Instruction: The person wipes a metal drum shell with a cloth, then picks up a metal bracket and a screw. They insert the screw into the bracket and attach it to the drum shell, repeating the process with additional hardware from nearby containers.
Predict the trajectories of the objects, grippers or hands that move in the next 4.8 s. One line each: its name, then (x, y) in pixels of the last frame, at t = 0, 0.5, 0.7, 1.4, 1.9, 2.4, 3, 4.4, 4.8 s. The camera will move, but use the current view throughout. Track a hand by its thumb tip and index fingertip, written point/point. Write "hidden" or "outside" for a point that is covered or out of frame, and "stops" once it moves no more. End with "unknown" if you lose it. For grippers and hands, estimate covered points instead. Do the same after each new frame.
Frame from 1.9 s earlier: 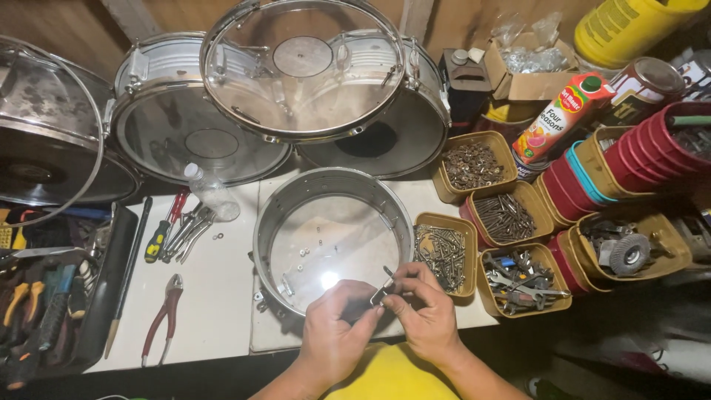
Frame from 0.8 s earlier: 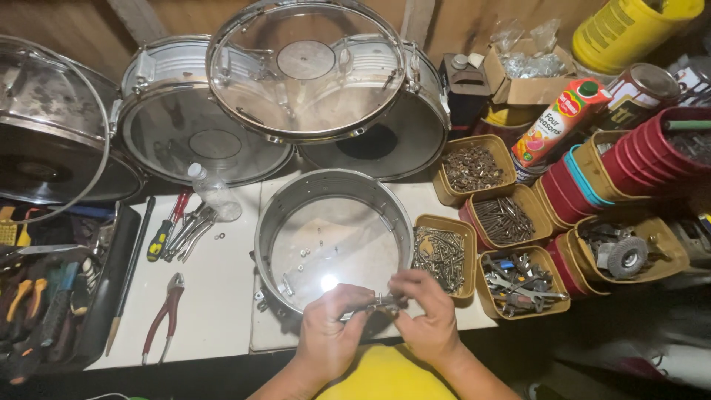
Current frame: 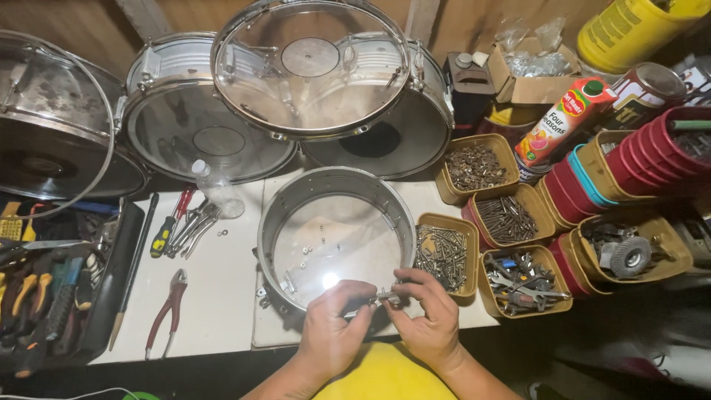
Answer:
small metal bracket: (384, 298) (391, 295) (391, 296) (383, 296) (378, 303) (382, 294) (376, 293) (363, 290) (371, 307)
left hand: (370, 305)/(373, 293) (382, 312)/(380, 295) (379, 310)/(379, 293) (370, 309)/(373, 288) (363, 299)/(361, 295) (379, 310)/(373, 290) (385, 313)/(374, 295) (366, 299)/(362, 293) (371, 297)/(370, 304)
right hand: (387, 301)/(396, 290) (396, 297)/(402, 293) (395, 298)/(403, 295) (387, 303)/(401, 307) (386, 317)/(391, 300) (388, 316)/(389, 310) (392, 318)/(383, 314) (380, 318)/(383, 304) (380, 307)/(371, 301)

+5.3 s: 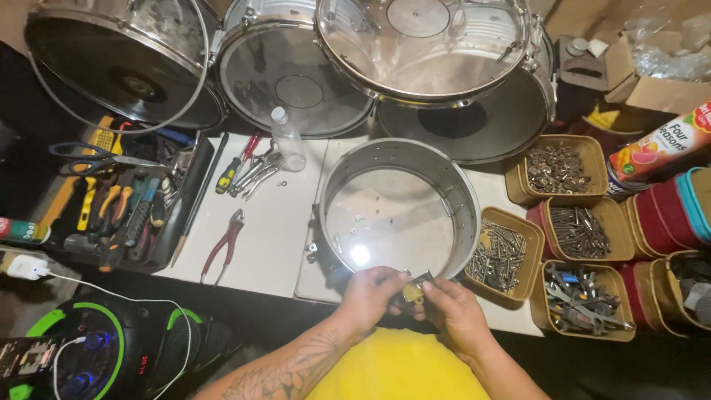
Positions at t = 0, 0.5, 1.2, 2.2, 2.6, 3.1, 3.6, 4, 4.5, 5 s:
small metal bracket: (413, 290) (413, 279) (409, 281) (297, 277) (292, 280) (297, 262) (301, 269) (303, 315) (340, 363) (384, 340)
left hand: (406, 275)/(406, 284) (402, 295)/(404, 273) (407, 294)/(405, 283) (309, 285)/(303, 274) (300, 288)/(293, 276) (303, 269)/(298, 259) (309, 275)/(303, 256) (314, 319)/(303, 304) (345, 371)/(339, 362) (386, 347)/(381, 334)
right hand: (423, 284)/(418, 289) (424, 280)/(418, 286) (422, 287)/(409, 281) (409, 298)/(405, 287) (367, 292)/(368, 276) (353, 284)/(359, 264) (327, 282)/(332, 268) (307, 318)/(305, 305) (349, 376)/(345, 368) (395, 345)/(388, 342)

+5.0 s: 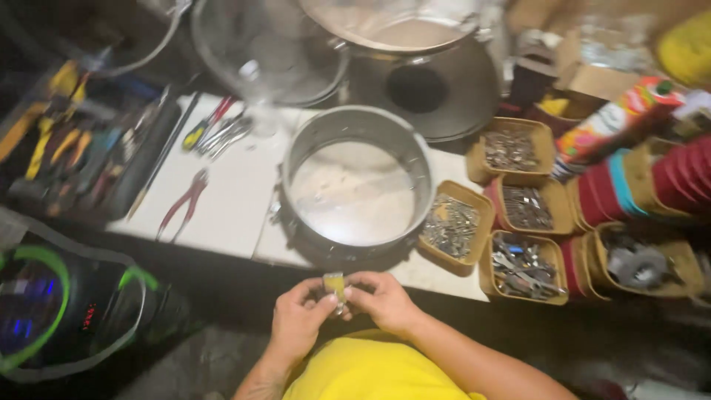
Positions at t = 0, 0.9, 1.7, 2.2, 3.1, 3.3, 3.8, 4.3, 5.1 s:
small metal bracket: (334, 288) (367, 212) (355, 226) (345, 224) (351, 221) (359, 216) (384, 195) (367, 217) (351, 217)
left hand: (335, 295)/(332, 284) (363, 215)/(362, 211) (350, 229)/(344, 224) (340, 225)/(333, 219) (347, 226)/(339, 218) (353, 221)/(346, 216) (371, 204)/(374, 206) (357, 226)/(355, 226) (343, 226)/(340, 223)
right hand: (344, 290)/(338, 290) (443, 258)/(442, 259) (457, 214)/(450, 213) (451, 208)/(445, 201) (439, 200)/(444, 212) (438, 203)/(448, 211) (439, 200)/(441, 210) (452, 212)/(451, 207) (442, 200)/(446, 210)

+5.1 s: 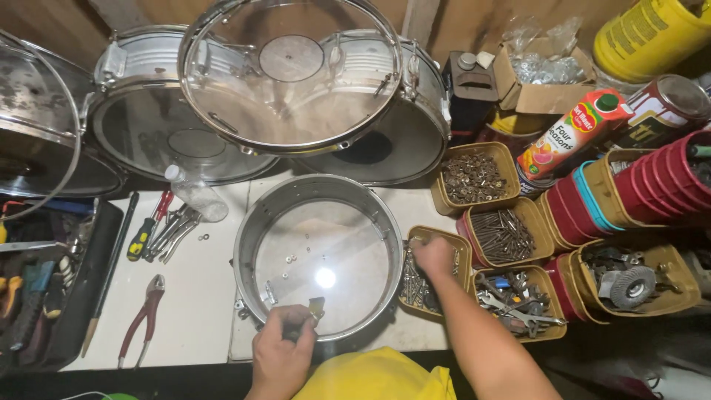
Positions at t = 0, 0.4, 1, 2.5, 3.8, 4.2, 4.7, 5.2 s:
small metal bracket: (317, 309) (348, 287) (355, 294) (359, 299) (360, 308) (362, 309) (366, 307) (366, 313)
small metal screw: hidden (386, 286) (359, 308) (355, 309) (355, 314) (353, 315) (361, 314) (361, 319)
left hand: (309, 323)/(306, 319) (342, 300)/(335, 293) (349, 306)/(341, 299) (352, 309)/(341, 302) (356, 314)/(339, 305) (358, 317)/(342, 309) (372, 334)/(366, 307) (372, 338)/(368, 307)
right hand: (416, 242)/(422, 253) (386, 290)/(390, 279) (357, 312)/(357, 309) (363, 315)/(363, 301) (359, 326)/(359, 313) (361, 328)/(358, 319) (370, 317)/(370, 308) (373, 323)/(374, 309)

